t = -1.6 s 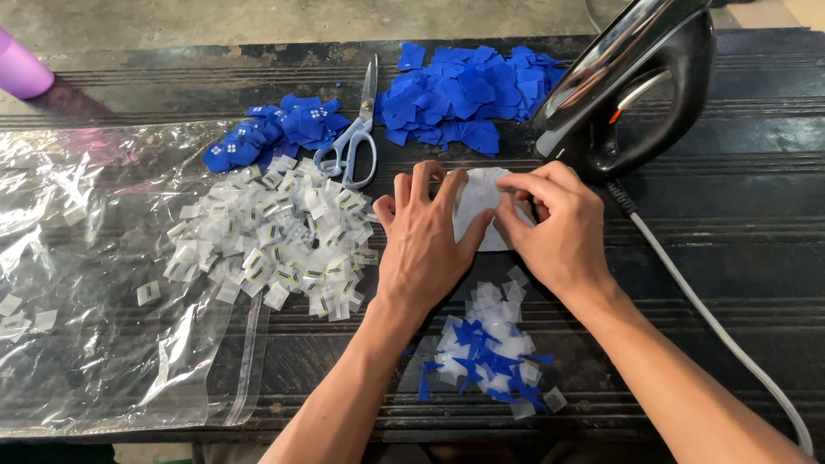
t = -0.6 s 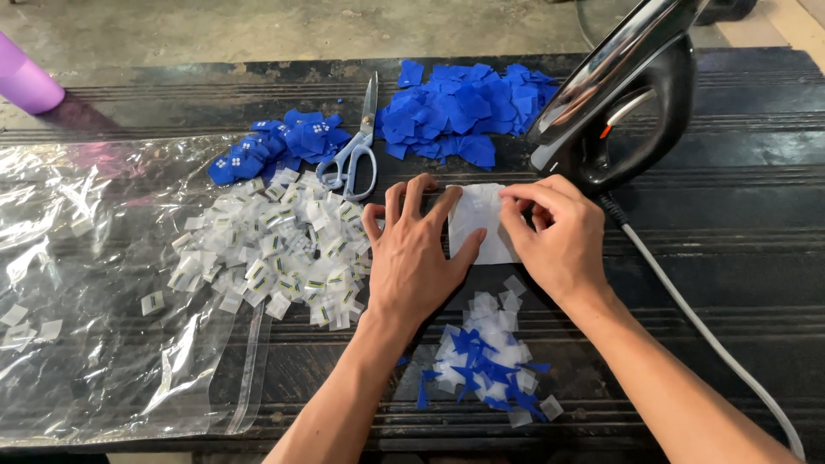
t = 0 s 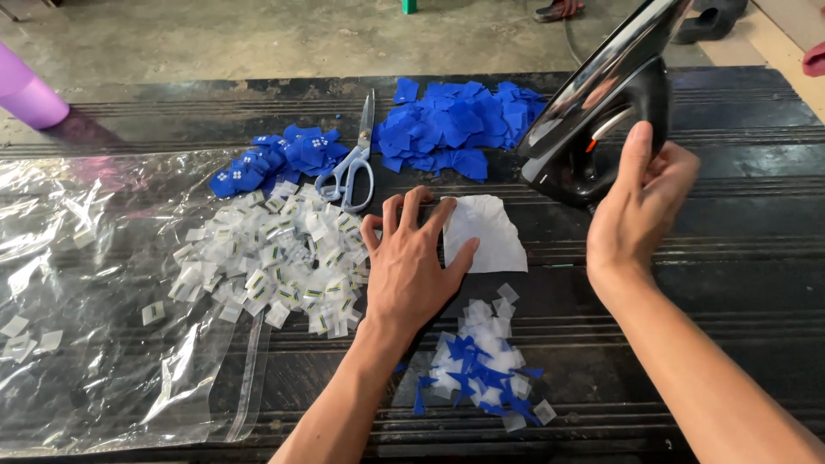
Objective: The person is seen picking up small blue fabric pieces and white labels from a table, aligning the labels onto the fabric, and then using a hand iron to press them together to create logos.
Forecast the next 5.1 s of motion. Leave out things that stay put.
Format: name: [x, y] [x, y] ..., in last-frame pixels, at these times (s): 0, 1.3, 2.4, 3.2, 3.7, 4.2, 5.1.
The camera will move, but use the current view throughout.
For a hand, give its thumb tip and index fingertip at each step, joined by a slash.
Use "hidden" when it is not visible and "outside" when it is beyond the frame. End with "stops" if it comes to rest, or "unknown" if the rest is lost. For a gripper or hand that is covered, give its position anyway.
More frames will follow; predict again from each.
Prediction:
black electric iron: [601, 113] [600, 234] [602, 227] [604, 177] [605, 109] [608, 113] [604, 118]
left hand: [475, 243]/[454, 209] [483, 251]/[455, 207] [483, 251]/[456, 206] [483, 251]/[455, 207] [481, 251]/[454, 208] [483, 250]/[456, 208] [477, 291]/[477, 236]
right hand: [647, 136]/[649, 154] [536, 194]/[619, 200] [537, 187]/[622, 192] [585, 118]/[640, 150] [683, 76]/[658, 102] [676, 96]/[655, 122] [546, 208]/[548, 199]

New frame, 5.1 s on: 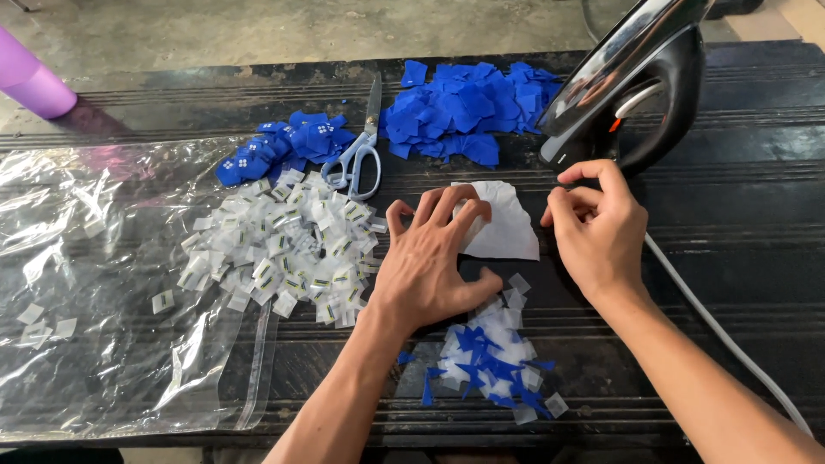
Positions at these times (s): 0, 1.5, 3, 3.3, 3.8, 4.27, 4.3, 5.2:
white pressing sheet: [498, 222] [424, 192] [403, 179] stops
left hand: [486, 283]/[487, 226] [410, 220]/[426, 200] [479, 233]/[467, 209] [478, 232]/[470, 216] [476, 226]/[483, 209] [477, 218]/[475, 197] [477, 218]/[475, 197] [478, 218]/[474, 188]
right hand: [560, 196]/[562, 187] [504, 220]/[488, 207] [486, 224]/[486, 197] [486, 225]/[484, 198] [488, 220]/[484, 201] [491, 218]/[495, 205] [491, 219]/[494, 207] [489, 217]/[494, 215]

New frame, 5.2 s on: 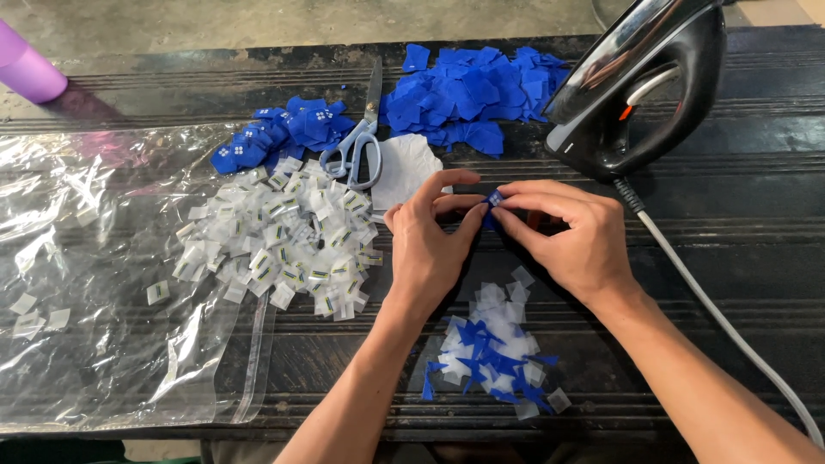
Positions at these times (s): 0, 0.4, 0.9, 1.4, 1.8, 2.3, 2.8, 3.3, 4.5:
blue fabric piece with white logo: [492, 210] [491, 210] [491, 209] [480, 201] [479, 203] [480, 203] [487, 203] [473, 182] hidden
clear label backing film: [496, 198] [494, 198] [495, 196] [505, 282] [509, 295] hidden hidden hidden hidden
left hand: [481, 209]/[478, 178] [481, 208]/[475, 177] [479, 208]/[473, 177] [463, 201]/[462, 180] [464, 202]/[460, 181] [466, 201]/[462, 182] [475, 205]/[468, 193] [461, 198]/[461, 185] [428, 159]/[433, 136]
right hand: [493, 208]/[499, 206] [494, 207]/[499, 203] [497, 201]/[502, 200] [514, 287]/[515, 280] [506, 313]/[516, 293] [507, 217]/[496, 204] [492, 190]/[498, 185] [502, 187]/[496, 186] [498, 192]/[494, 188]

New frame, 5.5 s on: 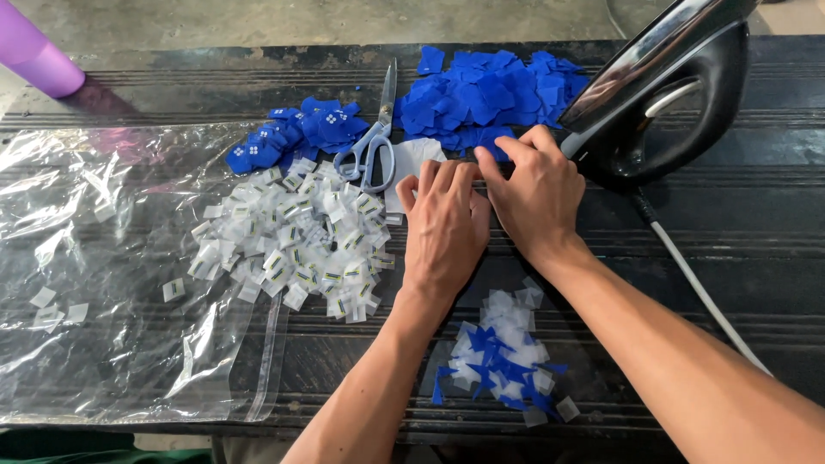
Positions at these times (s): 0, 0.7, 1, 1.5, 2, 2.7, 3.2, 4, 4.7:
small blue fabric piece: hidden [504, 150] [503, 148] [502, 164] [502, 207] [500, 215] stops
left hand: [468, 198]/[480, 184] [465, 196]/[477, 186] [467, 197]/[480, 177] [474, 210]/[490, 179] [458, 202]/[482, 183] [453, 205]/[475, 192] [453, 205]/[476, 200] [349, 226]/[331, 206] [336, 187]/[349, 180]
right hand: [479, 152]/[498, 145] [495, 148]/[498, 140] [507, 159]/[510, 149] [515, 164]/[518, 155] [517, 225]/[511, 218] [502, 210]/[508, 190] [502, 207]/[511, 191] [513, 202]/[513, 196] [513, 203]/[512, 195]

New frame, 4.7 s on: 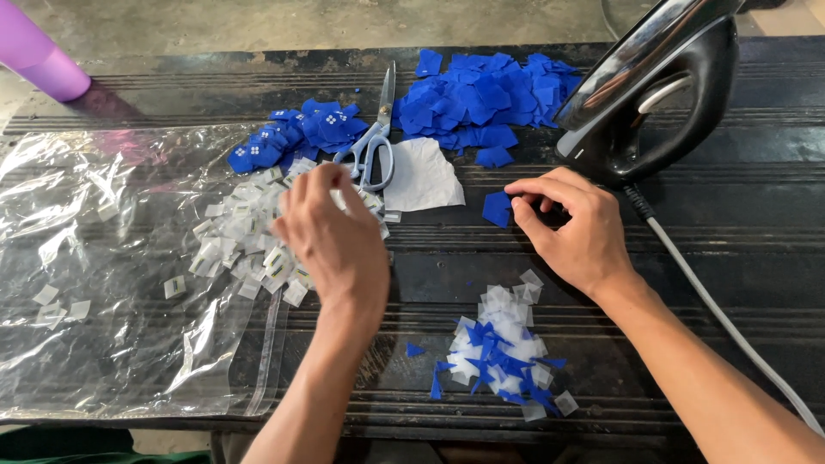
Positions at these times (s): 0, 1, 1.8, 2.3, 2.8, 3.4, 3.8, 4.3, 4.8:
translucent label with white logo: [339, 197] [514, 190] [512, 187] [512, 189] [501, 199] stops
left hand: [335, 183]/[348, 176] [506, 192]/[512, 182] [499, 184]/[502, 182] [489, 195]/[493, 189] [490, 220]/[489, 212] stops

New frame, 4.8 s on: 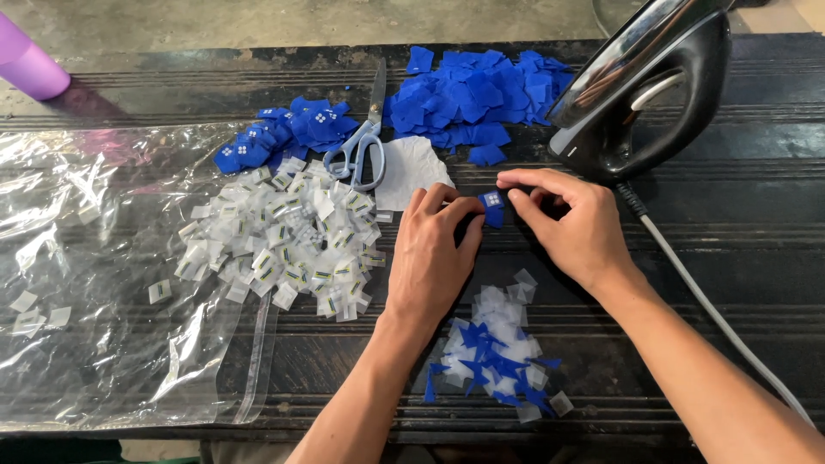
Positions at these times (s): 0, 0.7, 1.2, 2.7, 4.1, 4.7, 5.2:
black electric iron: [642, 90] [642, 90] [642, 90] [642, 90] [645, 84] [632, 183] [627, 211]
white pressing sheet: [411, 171] [418, 170] [463, 167] [496, 212] stops
left hand: [480, 217]/[482, 211] [427, 219]/[426, 179] [476, 211]/[486, 188] [498, 234]/[470, 199] [501, 231]/[473, 197] [505, 237]/[473, 196] [505, 236]/[473, 196]
right hand: [508, 192]/[498, 175] [524, 189]/[507, 177] [540, 170]/[515, 164] [524, 194]/[526, 184] [676, 100]/[678, 111] [585, 128]/[658, 116] [565, 174]/[633, 170]

